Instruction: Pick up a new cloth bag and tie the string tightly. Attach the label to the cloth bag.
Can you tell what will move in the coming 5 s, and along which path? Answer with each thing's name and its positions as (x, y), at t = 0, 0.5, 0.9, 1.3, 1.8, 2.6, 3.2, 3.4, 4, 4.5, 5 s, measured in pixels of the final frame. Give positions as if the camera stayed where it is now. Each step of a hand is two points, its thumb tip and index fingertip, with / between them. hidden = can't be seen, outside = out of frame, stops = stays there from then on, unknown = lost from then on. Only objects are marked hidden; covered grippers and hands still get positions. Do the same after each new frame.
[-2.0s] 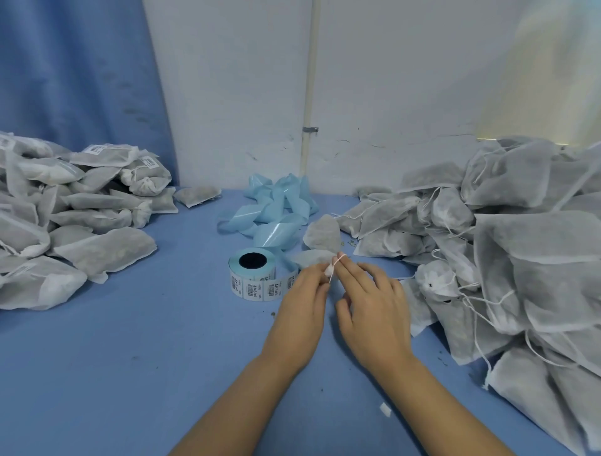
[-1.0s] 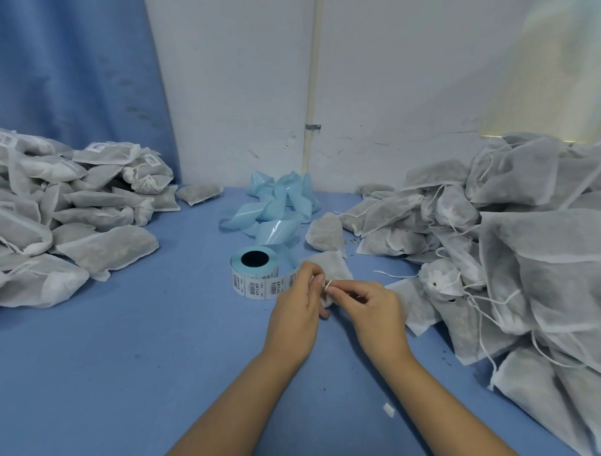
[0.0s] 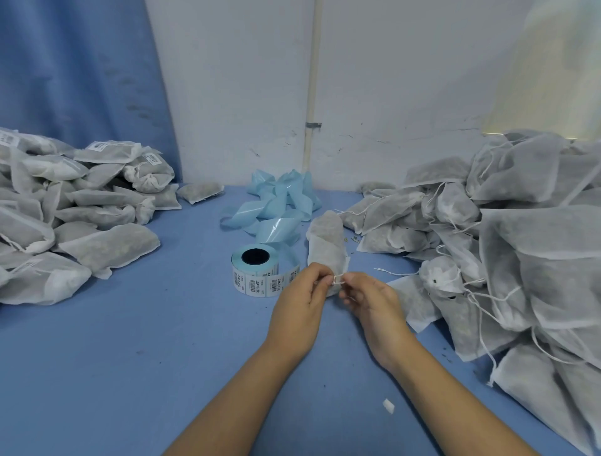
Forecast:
white drawstring cloth bag: (328, 260) (326, 262) (324, 262) (323, 262) (333, 274) (319, 264) (304, 255) (302, 251) (286, 296) (289, 302) (290, 304)
left hand: (331, 275)/(335, 281) (327, 277)/(333, 284) (325, 277)/(330, 283) (322, 290)/(333, 278) (323, 272)/(332, 267) (288, 261)/(300, 232) (318, 256)/(280, 228) (310, 249)/(302, 243) (275, 286)/(289, 262) (278, 300)/(288, 298) (280, 302)/(298, 293)
right hand: (342, 276)/(337, 283) (351, 270)/(354, 278) (356, 274)/(358, 280) (358, 271)/(360, 278) (361, 285)/(362, 284) (334, 276)/(336, 279) (328, 274)/(323, 275) (322, 273)/(323, 272) (304, 278)/(297, 274) (325, 276)/(319, 246) (309, 275)/(309, 263)

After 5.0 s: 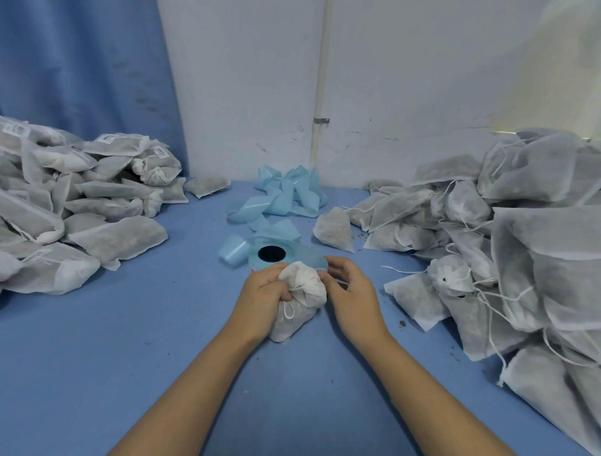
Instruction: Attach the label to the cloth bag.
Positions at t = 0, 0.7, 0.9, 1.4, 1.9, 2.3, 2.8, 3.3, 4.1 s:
white drawstring cloth bag: (298, 299) (298, 299) (297, 299) (298, 299) (298, 298) (297, 293) (303, 279) (290, 255) (290, 256)
white barcode label: hidden hidden hidden hidden (327, 272) (355, 257) (339, 271) (333, 262) (305, 281)
left hand: (288, 297)/(306, 288) (289, 295)/(310, 283) (289, 295)/(308, 281) (290, 295)/(307, 284) (288, 292)/(306, 283) (291, 288)/(304, 274) (304, 277)/(309, 250) (291, 257)/(283, 231) (295, 255)/(293, 246)
right hand: (317, 270)/(317, 259) (319, 275)/(316, 265) (317, 274)/(320, 267) (321, 271)/(318, 267) (332, 265)/(328, 258) (363, 265)/(358, 255) (351, 273)/(356, 247) (331, 265)/(332, 266) (306, 271)/(318, 270)

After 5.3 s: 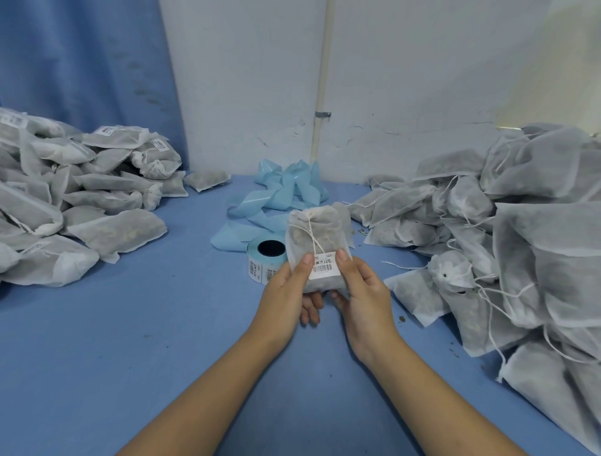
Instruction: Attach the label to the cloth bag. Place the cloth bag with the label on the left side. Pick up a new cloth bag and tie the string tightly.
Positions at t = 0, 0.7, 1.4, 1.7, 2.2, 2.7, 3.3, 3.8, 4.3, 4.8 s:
white drawstring cloth bag: (317, 247) (119, 192) (112, 210) stops
white drawstring cloth bag: (417, 295) (417, 295) (436, 296) (401, 248) (342, 280) (366, 249) (337, 259) (354, 248) (337, 250) (335, 252)
roll of barcode labels on blue backing: (268, 260) (268, 260) (268, 260) (268, 260) (268, 260) (281, 256) (237, 250) (236, 257) stops
white barcode label: (323, 265) (95, 191) (101, 206) stops
left hand: (309, 251)/(324, 269) (270, 215)/(263, 210) (332, 280)/(351, 276) (329, 277)/(341, 270) (317, 267)/(327, 269) (275, 265)/(280, 239) (250, 258)/(244, 243) (318, 262)/(330, 272) (319, 267)/(322, 251) (325, 295)/(337, 259)
right hand: (338, 254)/(325, 261) (330, 266)/(328, 261) (394, 287)/(376, 270) (367, 279)/(344, 254) (364, 275)/(346, 242) (358, 266)/(358, 257) (337, 264)/(330, 263) (353, 259)/(352, 258) (336, 256)/(322, 272) (327, 268)/(326, 271)

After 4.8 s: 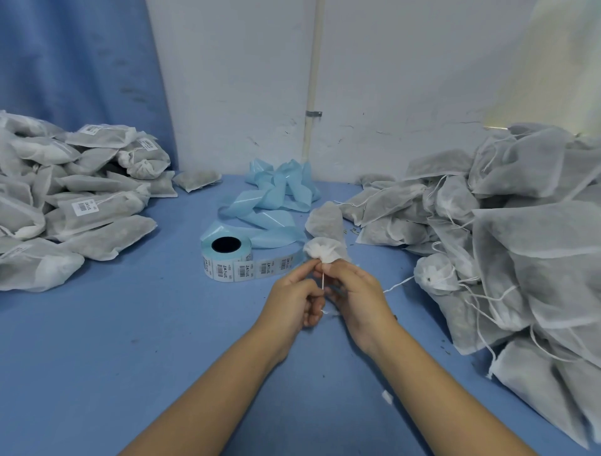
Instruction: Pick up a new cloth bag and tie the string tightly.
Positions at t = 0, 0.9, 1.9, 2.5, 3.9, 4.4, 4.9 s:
white drawstring cloth bag: (327, 252) (327, 251) (327, 260) (328, 260) (328, 262) (323, 263) (328, 266)
left hand: (317, 295)/(329, 259) (313, 291)/(311, 289) (334, 280)/(335, 292) (312, 260)/(321, 268) (313, 266)/(320, 267) (311, 267)/(316, 268) (296, 295)/(313, 280)
right hand: (319, 268)/(318, 271) (348, 264)/(345, 275) (344, 263)/(345, 252) (317, 274)/(314, 275) (331, 274)/(325, 275) (332, 270)/(332, 271) (354, 267)/(354, 268)

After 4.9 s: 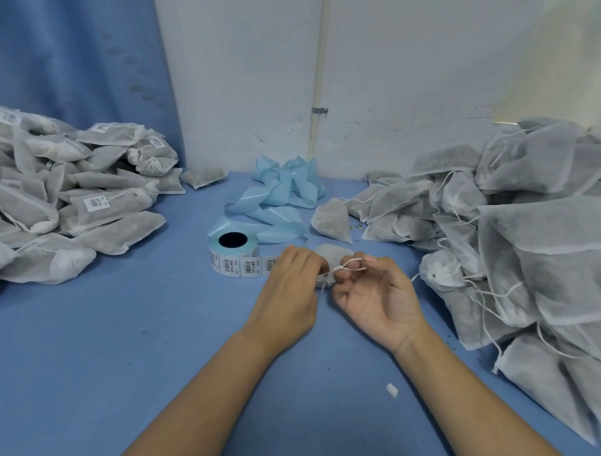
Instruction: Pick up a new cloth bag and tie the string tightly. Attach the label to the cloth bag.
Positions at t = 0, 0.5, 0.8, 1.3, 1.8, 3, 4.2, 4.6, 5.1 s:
white drawstring cloth bag: (333, 260) (316, 247) (307, 246) (309, 251) (294, 242) (275, 285) (278, 285) (279, 258) (276, 258)
white barcode label: hidden hidden hidden hidden hidden hidden (326, 250) (323, 256) (290, 282)
left hand: (301, 290)/(319, 275) (294, 252)/(302, 234) (269, 251)/(284, 218) (326, 250)/(273, 207) (302, 239)/(294, 232) (267, 269)/(281, 268) (266, 275)/(288, 262) (278, 263)/(275, 234) (284, 264)/(284, 233)
right hand: (359, 261)/(360, 263) (346, 269)/(355, 266) (323, 264)/(337, 265) (328, 260)/(338, 264) (313, 261)/(323, 261) (310, 272)/(310, 255) (344, 249)/(334, 246) (335, 251)/(337, 238) (295, 273)/(287, 234)

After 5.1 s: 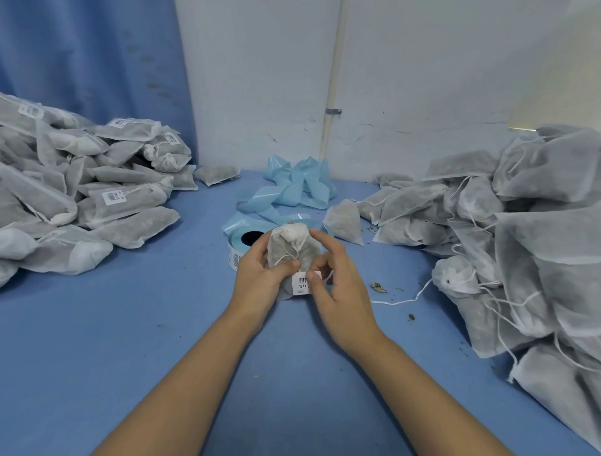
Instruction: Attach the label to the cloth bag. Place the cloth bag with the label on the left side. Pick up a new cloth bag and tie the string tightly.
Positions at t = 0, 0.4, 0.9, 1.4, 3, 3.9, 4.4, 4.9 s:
white drawstring cloth bag: (294, 258) (300, 258) (321, 244) (325, 240) (111, 189) stops
white drawstring cloth bag: (455, 275) (455, 275) (455, 275) (455, 275) (410, 230) (372, 251) (369, 246) (356, 245)
white barcode label: (306, 282) (309, 280) (332, 258) (331, 257) hidden (70, 182) stops
left hand: (297, 264)/(299, 233) (301, 260)/(298, 233) (321, 255)/(325, 253) (321, 251)/(318, 264) (368, 216)/(365, 239) (304, 237)/(309, 247) (333, 263)/(334, 258) (344, 267)/(353, 256)
right hand: (308, 273)/(304, 234) (293, 276)/(333, 227) (321, 247)/(323, 253) (341, 242)/(333, 253) (357, 258)/(355, 258) (369, 254)/(367, 265) (367, 251)/(364, 262) (358, 257)/(346, 265)

